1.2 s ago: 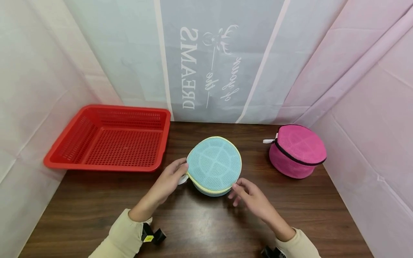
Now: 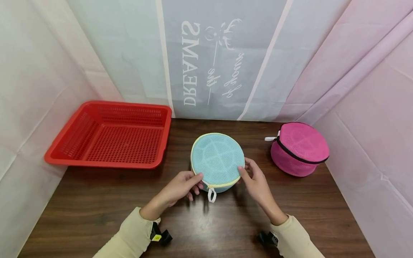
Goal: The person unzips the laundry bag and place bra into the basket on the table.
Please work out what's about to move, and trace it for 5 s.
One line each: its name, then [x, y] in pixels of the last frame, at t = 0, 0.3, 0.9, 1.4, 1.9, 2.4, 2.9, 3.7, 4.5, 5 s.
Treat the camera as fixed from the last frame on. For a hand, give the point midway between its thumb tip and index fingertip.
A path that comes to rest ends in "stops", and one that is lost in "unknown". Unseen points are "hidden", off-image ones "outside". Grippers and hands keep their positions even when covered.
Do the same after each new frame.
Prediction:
right hand: [243, 164] [247, 163] [228, 193] [222, 197] [225, 193] [228, 194] [229, 199] [225, 196] [229, 196] [245, 192]

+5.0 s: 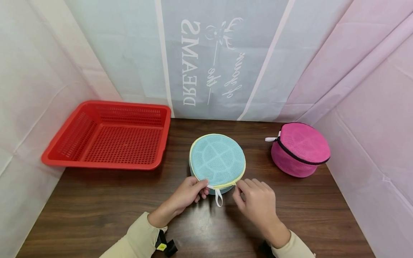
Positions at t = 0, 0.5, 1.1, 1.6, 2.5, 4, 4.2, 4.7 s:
left hand: [212, 188] [210, 188] [210, 190] [209, 189] [200, 175] [194, 173] [197, 175] [204, 181]
right hand: [246, 194] [254, 187] [261, 174] [261, 173] [256, 182] [245, 190] [244, 191] [242, 192]

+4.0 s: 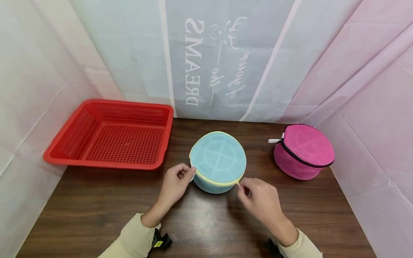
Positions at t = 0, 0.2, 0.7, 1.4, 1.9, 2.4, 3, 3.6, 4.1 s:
left hand: [196, 174] [199, 176] [206, 182] [208, 181] [216, 187] stops
right hand: [247, 192] [246, 193] [244, 194] [238, 195] [234, 196] [231, 197] [229, 197] [230, 196] [236, 195]

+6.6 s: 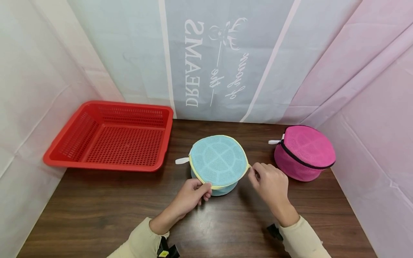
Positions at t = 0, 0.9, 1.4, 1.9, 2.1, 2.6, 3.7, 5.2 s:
left hand: [214, 190] [209, 182] [208, 182] [211, 186] [213, 188] [217, 192] stops
right hand: [259, 174] [258, 182] [254, 188] [251, 192] [248, 194] [242, 197] [229, 200] [231, 200]

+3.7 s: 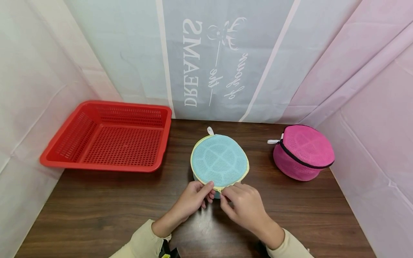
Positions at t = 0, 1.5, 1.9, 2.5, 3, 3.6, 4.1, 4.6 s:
right hand: [228, 201] [230, 201] [237, 200] [250, 195] [259, 188] [262, 179] stops

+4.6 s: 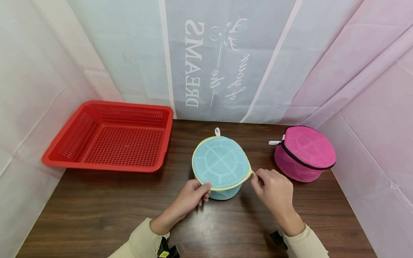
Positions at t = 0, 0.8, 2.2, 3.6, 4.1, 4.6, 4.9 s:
right hand: [263, 181] [262, 183] [250, 198] [233, 206] unknown

